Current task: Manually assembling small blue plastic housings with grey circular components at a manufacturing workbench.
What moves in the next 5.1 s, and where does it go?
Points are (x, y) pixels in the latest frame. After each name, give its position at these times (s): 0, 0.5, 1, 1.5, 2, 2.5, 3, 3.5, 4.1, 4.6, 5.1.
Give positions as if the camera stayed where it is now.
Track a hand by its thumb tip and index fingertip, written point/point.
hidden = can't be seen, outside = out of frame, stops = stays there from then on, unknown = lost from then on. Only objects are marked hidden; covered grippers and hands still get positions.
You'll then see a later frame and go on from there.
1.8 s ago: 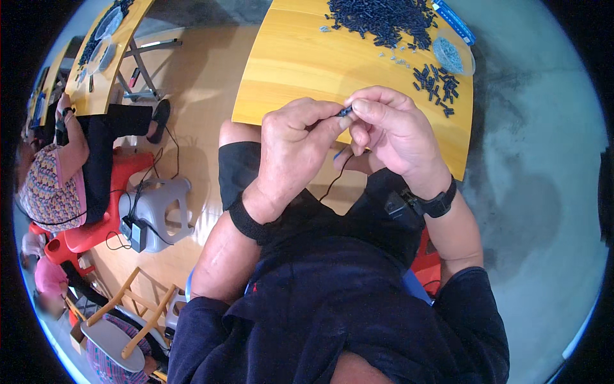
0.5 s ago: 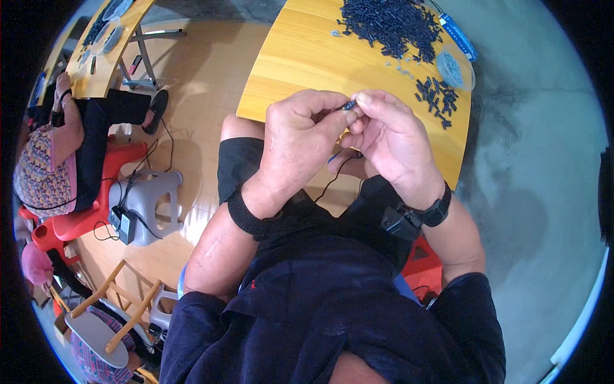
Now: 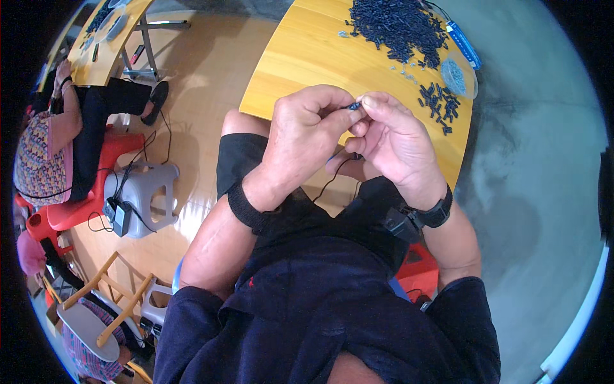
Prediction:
small dark blue plastic housing assembly: (354, 106) (355, 103) (360, 108) (370, 113) (377, 117) (377, 115) (379, 119) (373, 123) (368, 162) (365, 164) (362, 166)
left hand: (357, 114)/(353, 107) (355, 113)/(352, 104) (358, 118)/(358, 106) (368, 121)/(372, 108) (376, 128)/(382, 110) (376, 127)/(379, 113) (377, 127)/(382, 117) (376, 131)/(379, 124) (375, 173)/(383, 165) (350, 200)/(360, 194) (362, 175)/(370, 162)
right hand: (373, 100)/(363, 102) (376, 100)/(366, 100) (380, 103)/(369, 103) (385, 103)/(359, 122) (399, 110)/(363, 120) (395, 109)/(364, 119) (393, 111)/(370, 131) (379, 115)/(359, 138) (376, 153)/(362, 189) (345, 184)/(347, 214) (373, 149)/(344, 176)

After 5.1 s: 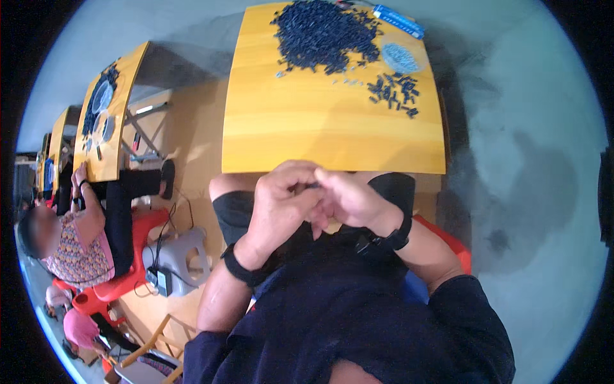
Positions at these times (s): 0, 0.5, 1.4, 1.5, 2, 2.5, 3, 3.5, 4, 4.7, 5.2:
small pile of assembled dark blue housings: (395, 91) (395, 91) (398, 86) (401, 83) (404, 85) (402, 80) (409, 86) (415, 92) (413, 89) (410, 94) (410, 94)
left hand: (316, 194)/(319, 180) (319, 182)/(314, 166) (292, 132)/(279, 118) (292, 132)/(280, 118) (292, 131)/(280, 119) (292, 132)/(280, 119) (292, 132)/(279, 119) (292, 131)/(279, 120) stops
right hand: (316, 169)/(302, 199) (319, 159)/(302, 186) (372, 109)/(380, 99) (368, 104)/(375, 89) (368, 97)/(371, 89) (384, 93)/(386, 88) (386, 88)/(388, 78) (382, 86)/(385, 78) (382, 81)/(381, 78) (332, 65)/(329, 65) (321, 64)/(315, 60)

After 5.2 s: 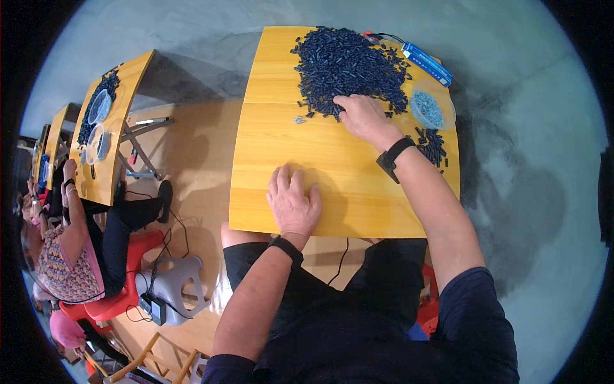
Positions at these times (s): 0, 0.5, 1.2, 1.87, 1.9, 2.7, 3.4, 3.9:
small dark blue plastic housing: hidden hidden hidden (342, 160) (339, 164) (333, 204) (330, 219) (321, 220)
left hand: (313, 188)/(299, 173) (312, 188)/(299, 172) (311, 189)/(299, 174) (311, 183)/(303, 167) (312, 182)/(304, 165) (332, 212)/(325, 188) (333, 225)/(338, 210) (327, 226)/(322, 217)
right hand: (345, 111)/(339, 104) (343, 112)/(340, 109) (349, 110)/(345, 108) (350, 154)/(342, 148) (348, 158)/(341, 152) (341, 200)/(339, 191) (338, 214)/(334, 206) (338, 210)/(327, 210)

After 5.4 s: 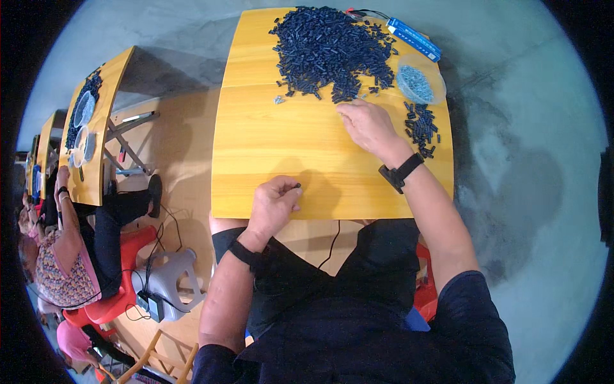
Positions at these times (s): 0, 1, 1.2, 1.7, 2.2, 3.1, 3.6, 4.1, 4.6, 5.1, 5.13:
small dark blue plastic housing: (297, 186) (297, 185) (297, 183) (297, 177) (310, 196) (312, 207) (311, 204) (309, 199) (308, 205) (301, 189) (300, 187)
tiny grey circular component: hidden hidden hidden (346, 115) (324, 197) (313, 211) (311, 206) (310, 200) (308, 205) (304, 188) (303, 186)
left hand: (300, 191)/(299, 189) (300, 188)/(299, 187) (299, 187)/(299, 185) (300, 183)/(299, 177) (313, 205)/(311, 193) (314, 214)/(315, 205) (317, 211)/(319, 201) (309, 206)/(313, 198) (309, 209)/(315, 204) (304, 199)/(306, 190) (302, 196)/(304, 187)
right hand: (349, 116)/(346, 115) (352, 105)/(355, 107) (352, 104)/(355, 105) (348, 125)/(349, 129) (333, 192)/(329, 197) (321, 206)/(320, 209) (318, 202)/(320, 204) (322, 207)/(316, 199) (319, 211)/(312, 208) (318, 185)/(309, 180) (320, 175)/(312, 170)

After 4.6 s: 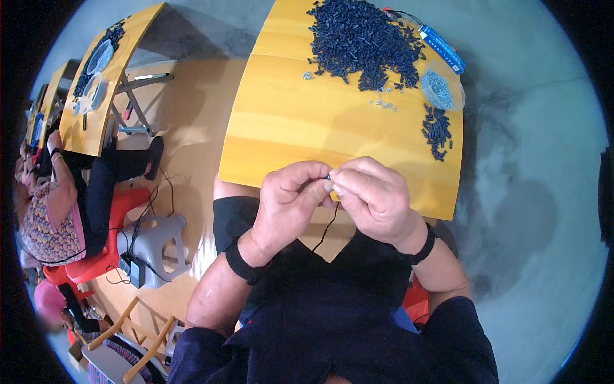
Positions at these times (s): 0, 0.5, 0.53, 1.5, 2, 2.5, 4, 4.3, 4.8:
small dark blue plastic housing: (327, 178) (321, 162) (320, 160) (306, 158) (311, 130) (338, 109) (308, 102) (319, 93) (322, 122)
tiny grey circular component: (329, 177) (323, 161) (323, 159) (309, 157) (313, 129) (340, 108) hidden hidden (323, 122)
small dark blue plastic sleeve: hidden hidden hidden (348, 79) (346, 110) (343, 121) (317, 106) (315, 97) (311, 82)
small dark blue plastic plug: hidden hidden hidden hidden (353, 112) hidden (353, 152) stops
left hand: (328, 182)/(334, 177) (322, 172)/(325, 164) (320, 169)/(323, 161) (308, 163)/(308, 161) (313, 134)/(314, 125) (339, 112)/(341, 111) (310, 105)/(311, 104) (320, 95)/(320, 96) (320, 129)/(322, 121)
right hand: (339, 184)/(335, 178) (340, 160)/(333, 153) (342, 151)/(335, 145) (355, 84)/(357, 86) (354, 116)/(355, 116) (349, 126)/(350, 127) (358, 155)/(354, 155) (358, 161)/(354, 161) (362, 157)/(357, 156)

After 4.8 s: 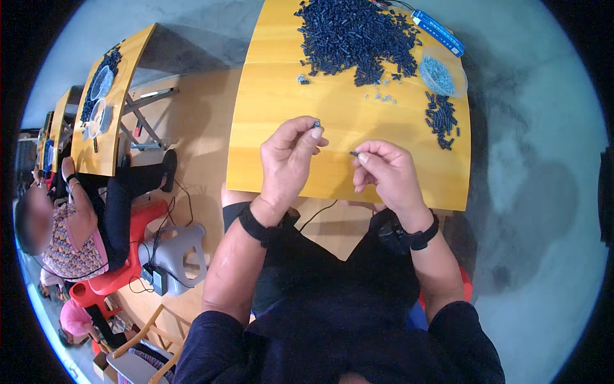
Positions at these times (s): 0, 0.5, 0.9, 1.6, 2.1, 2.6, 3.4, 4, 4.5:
small dark blue plastic housing: (317, 125) (328, 175) (327, 188) (333, 192) (334, 193) (333, 191) (334, 184) (339, 182) (342, 194)
tiny grey circular component: (318, 124) (331, 174) (330, 188) (336, 192) (337, 193) (336, 191) (337, 184) (342, 181) (345, 192)
small dark blue plastic plug: (354, 154) (345, 174) (343, 189) (342, 194) (340, 197) (342, 194) (341, 185) (346, 183) (350, 197)
left hand: (316, 132)/(317, 123) (326, 183)/(330, 173) (325, 197)/(328, 187) (329, 200)/(333, 191) (328, 200)/(332, 192) (329, 198)/(335, 191) (329, 193)/(333, 184) (335, 191)/(337, 182) (337, 205)/(340, 193)
right hand: (362, 155)/(357, 154) (363, 168)/(350, 170) (358, 182)/(349, 184) (355, 184)/(347, 190) (352, 188)/(343, 193) (353, 184)/(346, 192) (350, 176)/(345, 186) (357, 173)/(351, 183) (364, 184)/(356, 194)

